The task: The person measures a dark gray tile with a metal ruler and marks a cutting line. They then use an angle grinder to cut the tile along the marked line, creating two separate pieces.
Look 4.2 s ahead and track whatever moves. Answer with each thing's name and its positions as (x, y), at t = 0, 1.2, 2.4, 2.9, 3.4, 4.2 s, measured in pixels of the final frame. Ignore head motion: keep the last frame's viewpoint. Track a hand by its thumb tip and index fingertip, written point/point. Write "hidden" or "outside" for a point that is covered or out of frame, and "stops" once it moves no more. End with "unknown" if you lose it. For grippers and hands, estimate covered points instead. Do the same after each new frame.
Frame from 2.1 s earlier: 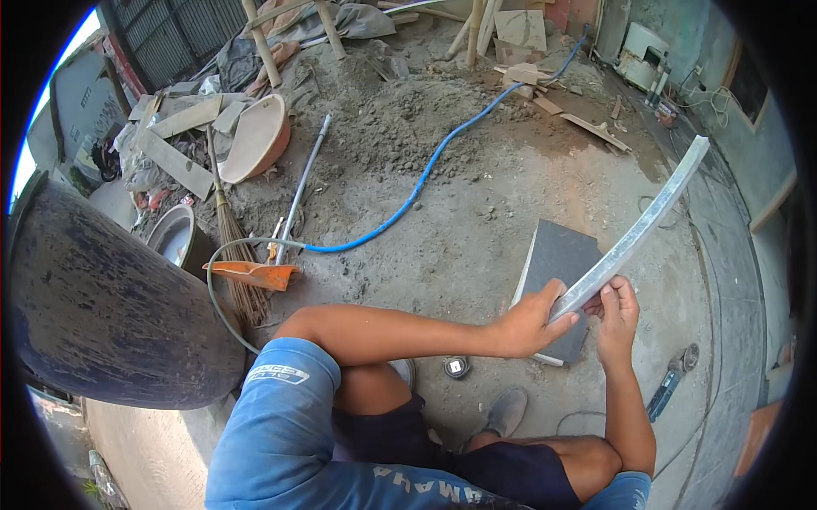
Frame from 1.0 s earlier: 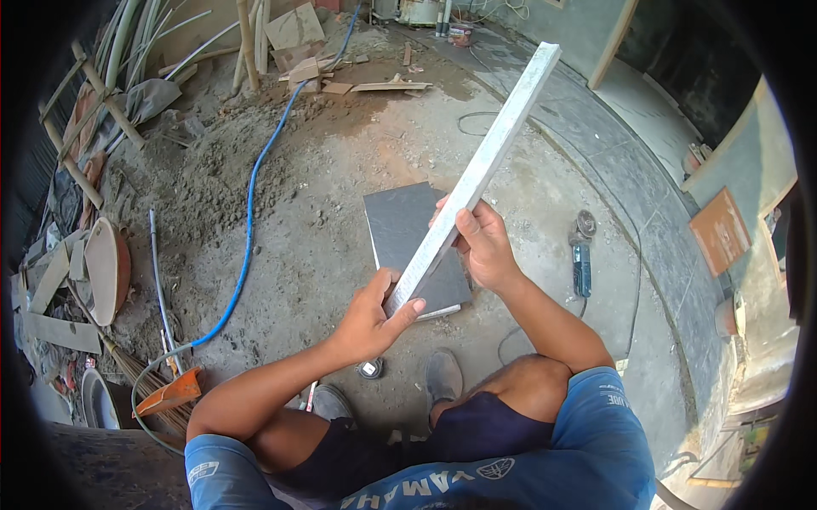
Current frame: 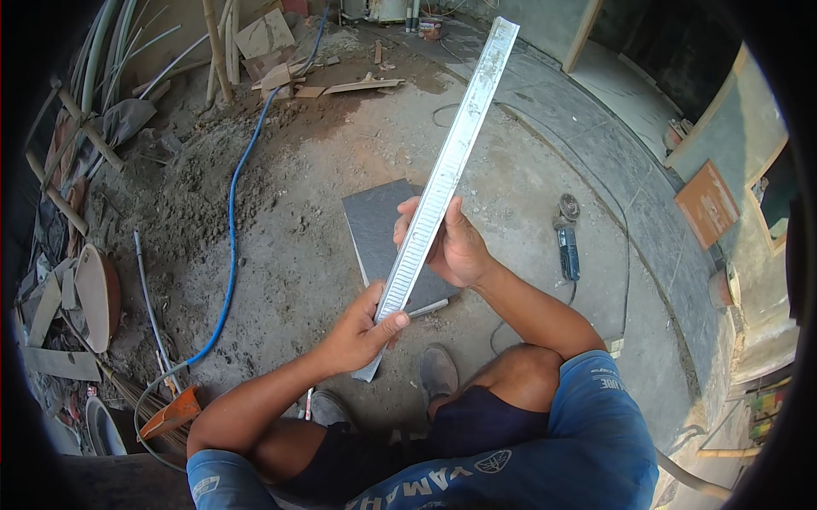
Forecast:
silver metal straightedge: (440, 191) (411, 235) (401, 259) (388, 133) (400, 150) (418, 228)
left hand: (409, 316)/(404, 304) (405, 294)/(415, 310) (391, 322)/(402, 331) (337, 280)/(350, 272) (339, 281)/(344, 284) (389, 311)/(388, 293)
right hand: (464, 193)/(399, 211) (439, 187)/(398, 212) (437, 177)/(404, 195) (391, 140)/(383, 160) (432, 134)/(416, 157) (467, 145)/(437, 166)

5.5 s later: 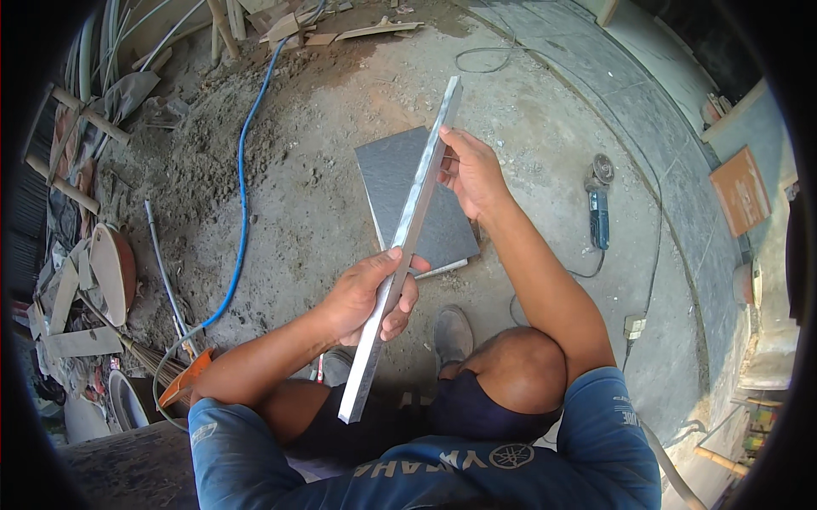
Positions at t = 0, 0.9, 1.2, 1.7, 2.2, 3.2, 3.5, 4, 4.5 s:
silver metal straightedge: (405, 238) (409, 253) (409, 248) (394, 217) (414, 221) (405, 211) (408, 211) (408, 217) (400, 226)
left hand: (393, 245)/(427, 268) (423, 288)/(424, 251) (412, 248)/(415, 259) (403, 229)/(403, 232) (428, 230)/(416, 233) (391, 160)/(370, 148) stops
right hand: (445, 128)/(437, 139) (447, 130)/(441, 127) (444, 131)/(453, 122) (429, 158)/(442, 146) (441, 285)/(439, 282) (438, 298)/(437, 299) stops

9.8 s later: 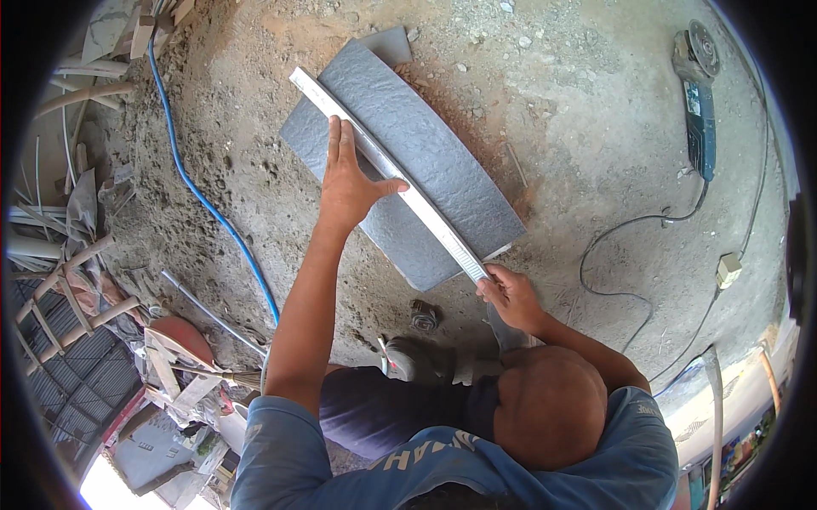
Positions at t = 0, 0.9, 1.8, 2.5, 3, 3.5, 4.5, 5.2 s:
blue angle grinder: (698, 98) (698, 98) (698, 98) (698, 98) (694, 91) (691, 172) (677, 368) (656, 358)
right hand: (481, 282)/(481, 275) (479, 282)/(478, 271) (488, 281)/(486, 271) (580, 198)/(595, 186) (675, 103)/(702, 98) (661, 178)/(672, 163) (707, 377)/(680, 311) (681, 355)/(670, 307)

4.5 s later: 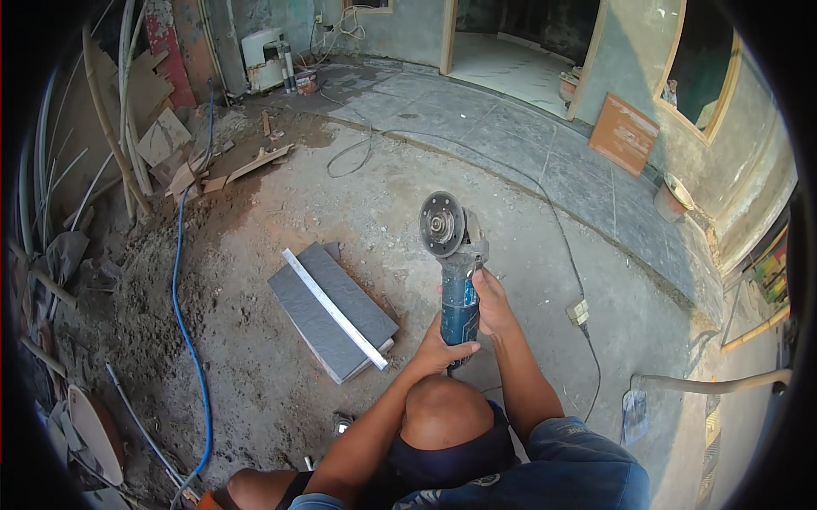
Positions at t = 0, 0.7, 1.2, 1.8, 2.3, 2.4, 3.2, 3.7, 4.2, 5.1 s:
blue angle grinder: (460, 278) (468, 302) (458, 292) (453, 292) (460, 278) (459, 272) (473, 284) (465, 282) (461, 281) (500, 269)
left hand: (477, 347)/(462, 310) (475, 366)/(464, 333) (475, 363)/(465, 324) (480, 356)/(462, 322) (332, 326)/(304, 298) (330, 325)/(299, 290) (341, 328)/(303, 281) (345, 332)/(309, 287) (346, 333)/(311, 288) (349, 322)/(316, 285)
right hand: (479, 270)/(452, 270) (480, 293)/(464, 287) (480, 284)/(460, 286) (449, 283)/(461, 271) (476, 287)/(477, 282) (479, 287)/(478, 284) (493, 295)/(501, 292) (485, 296)/(492, 293) (482, 297)/(488, 296) (516, 275)/(528, 269)

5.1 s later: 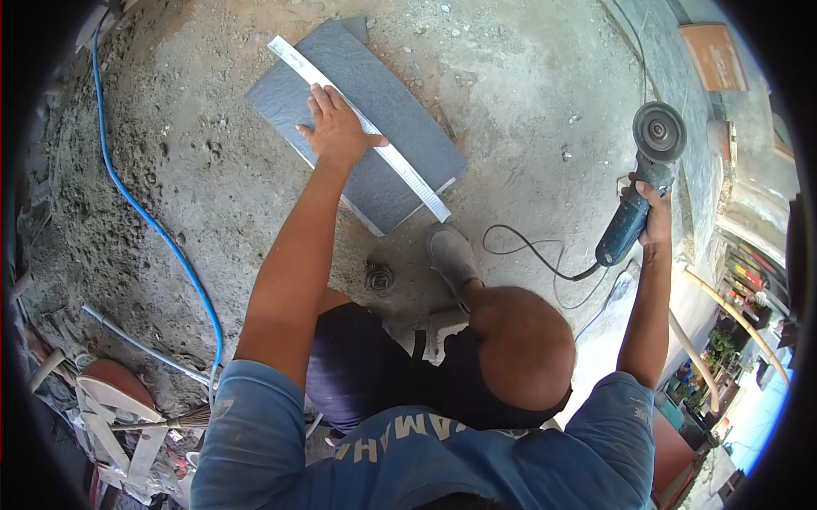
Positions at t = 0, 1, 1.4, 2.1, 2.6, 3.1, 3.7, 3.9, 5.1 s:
blue angle grinder: (645, 189) (554, 217) (552, 222) (548, 220) (552, 226) (554, 228) (555, 232) (555, 232) (544, 222)
right hand: (637, 180)/(639, 166) (544, 230)/(549, 180) (542, 235)/(549, 183) (540, 235)/(547, 183) (545, 239)/(550, 192) (547, 241)/(552, 198) (548, 243)/(553, 201) (547, 242)/(551, 200) (536, 235)/(541, 187)

